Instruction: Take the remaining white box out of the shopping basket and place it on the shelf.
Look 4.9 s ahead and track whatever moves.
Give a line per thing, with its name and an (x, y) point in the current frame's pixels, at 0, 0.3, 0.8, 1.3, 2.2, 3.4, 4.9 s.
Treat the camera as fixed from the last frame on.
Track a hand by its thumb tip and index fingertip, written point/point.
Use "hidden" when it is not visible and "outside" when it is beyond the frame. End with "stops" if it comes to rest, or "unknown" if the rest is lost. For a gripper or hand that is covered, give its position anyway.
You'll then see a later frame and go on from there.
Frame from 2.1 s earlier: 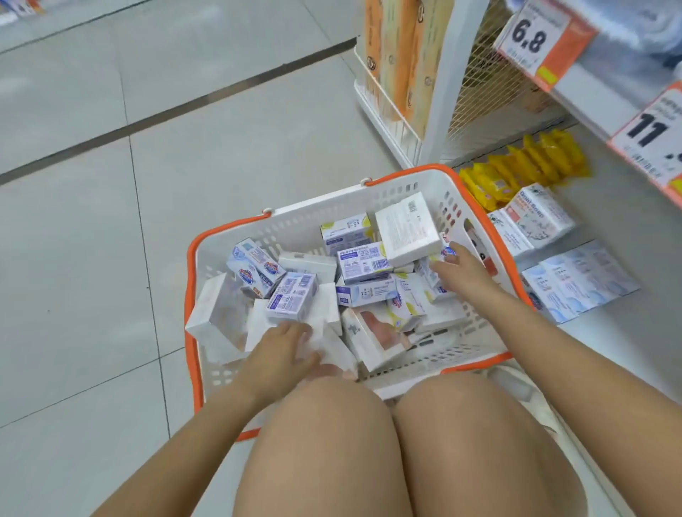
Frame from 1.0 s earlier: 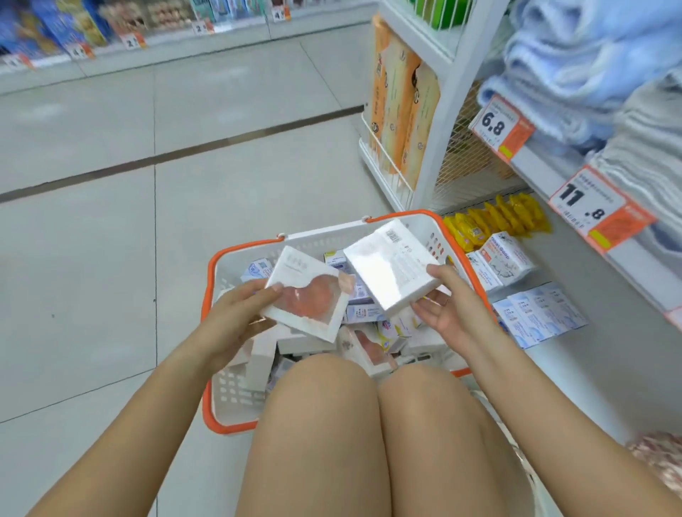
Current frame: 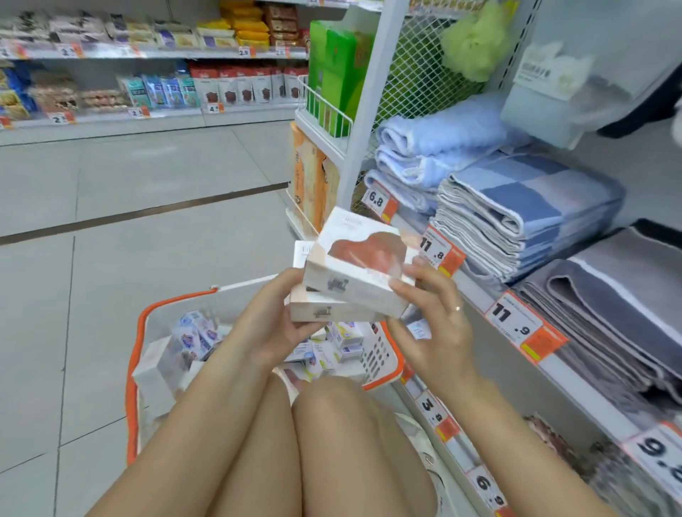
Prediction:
white box with pink window: (318, 298) (308, 293) (316, 284) (578, 347) outside outside outside
white box with pink window: (360, 261) (362, 273) (377, 272) (609, 383) outside outside outside
left hand: (315, 278)/(327, 273) (312, 280)/(327, 273) (329, 287)/(334, 277) (534, 341)/(544, 337) outside outside outside
right hand: (394, 306)/(394, 276) (396, 316)/(397, 293) (411, 305)/(408, 263) (617, 390)/(581, 366) outside outside outside

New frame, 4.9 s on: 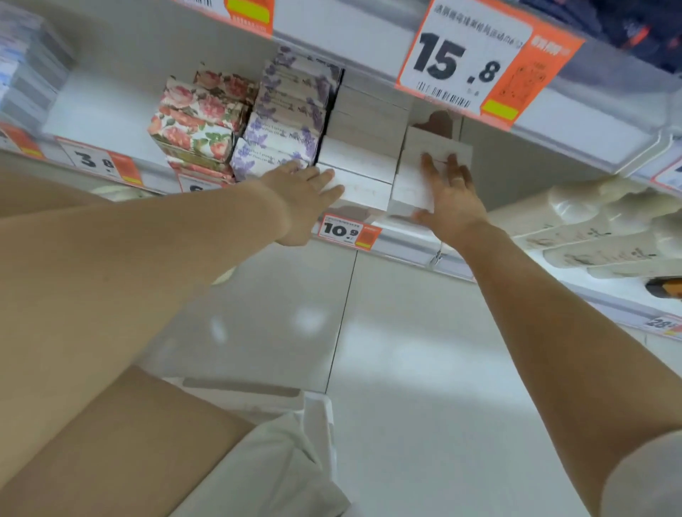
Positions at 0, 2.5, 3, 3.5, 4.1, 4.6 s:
white box with pink window: (422, 179) (435, 175) (435, 175) (435, 175) (437, 181) (438, 168)
white box with pink window: (413, 205) (423, 207) (423, 207) (423, 207) (425, 208) (425, 196)
left hand: (306, 218)/(342, 177) (335, 186)/(336, 139) (329, 189)/(335, 139) stops

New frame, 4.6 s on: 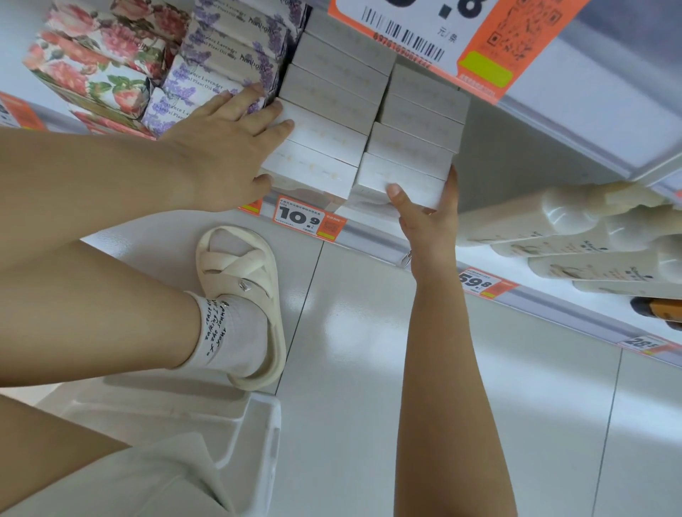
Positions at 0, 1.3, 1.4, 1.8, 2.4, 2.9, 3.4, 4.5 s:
white box with pink window: (410, 151) (371, 149) (371, 149) hidden hidden hidden hidden hidden
white box with pink window: (396, 185) (360, 189) (360, 189) hidden hidden hidden hidden hidden
white box with pink window: (420, 123) (385, 109) (385, 109) hidden hidden hidden hidden hidden
right hand: (385, 184)/(438, 161) (192, 108)/(204, 65) outside outside outside outside unknown

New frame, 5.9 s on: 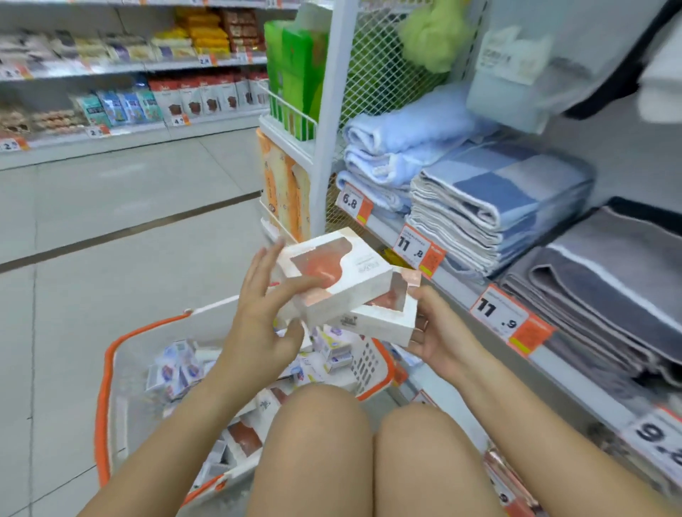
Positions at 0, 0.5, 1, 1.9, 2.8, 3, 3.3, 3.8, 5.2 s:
white box with pink window: (386, 309) (420, 299) (452, 304) outside outside hidden outside outside outside
white box with pink window: (334, 275) (352, 288) (382, 267) outside outside hidden outside outside outside
left hand: (296, 322)/(322, 274) (331, 296)/(340, 293) (387, 284)/(383, 279) outside unknown
right hand: (404, 291)/(388, 296) (446, 292)/(429, 290) (475, 307)/(461, 306) outside unknown

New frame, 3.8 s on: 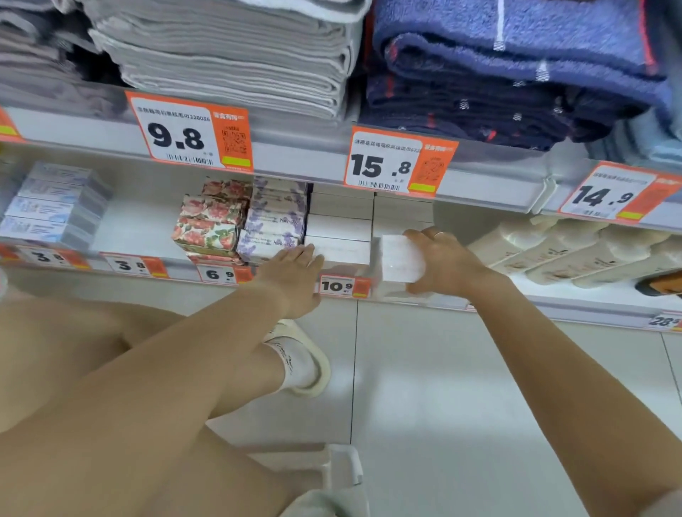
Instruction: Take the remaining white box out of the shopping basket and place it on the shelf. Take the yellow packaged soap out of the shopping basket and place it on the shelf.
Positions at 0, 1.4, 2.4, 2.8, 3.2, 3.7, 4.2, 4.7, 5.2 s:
white box with pink window: (403, 245) (395, 225) (395, 231) (399, 233) (386, 238) hidden hidden hidden hidden
white box with pink window: (401, 270) (394, 250) (393, 257) (397, 260) (381, 268) hidden hidden hidden hidden
left hand: (323, 287)/(323, 246) (321, 281)/(324, 244) (320, 285)/(323, 244) (318, 286)/(323, 243) (275, 254)/(258, 255) outside outside outside outside
right hand: (408, 289)/(406, 231) (397, 264)/(398, 211) (401, 223)/(427, 205) (421, 225)/(433, 224) (291, 232)/(279, 229) outside outside outside outside

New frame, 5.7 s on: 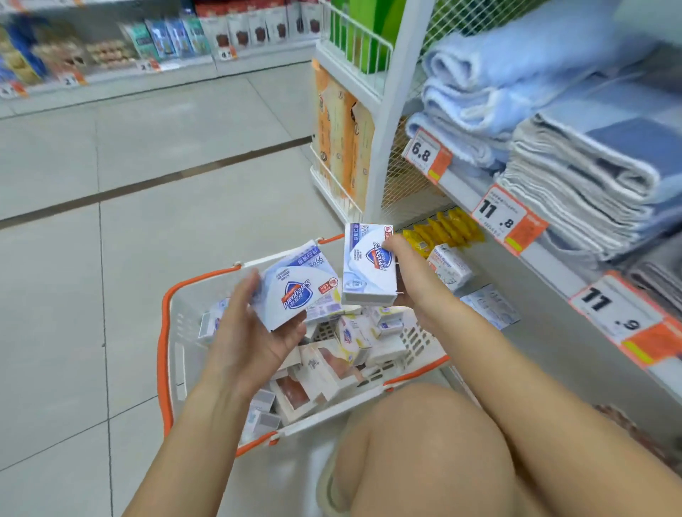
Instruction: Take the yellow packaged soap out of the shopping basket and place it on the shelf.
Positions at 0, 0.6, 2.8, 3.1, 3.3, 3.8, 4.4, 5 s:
blue and white Safeguard soap box: (294, 284) (422, 271) (521, 313) (516, 284) (508, 290) (504, 293) (495, 291) (495, 291)
blue and white Safeguard soap box: (370, 262) (514, 268) (541, 304) (529, 277) (520, 283) (515, 284) (508, 285) (508, 285)
left hand: (268, 267)/(296, 272) (391, 255)/(411, 256) (463, 325)/(454, 318) (453, 335)/(446, 334) (456, 332)/(449, 332) (455, 327)/(449, 332) (362, 325)/(359, 312) (308, 320)/(298, 293)
right hand: (381, 244)/(367, 259) (512, 279)/(503, 266) (523, 315)/(541, 314) (523, 290)/(519, 288) (509, 296)/(523, 281) (513, 291)/(521, 278) (410, 315)/(399, 313) (348, 343)/(367, 337)

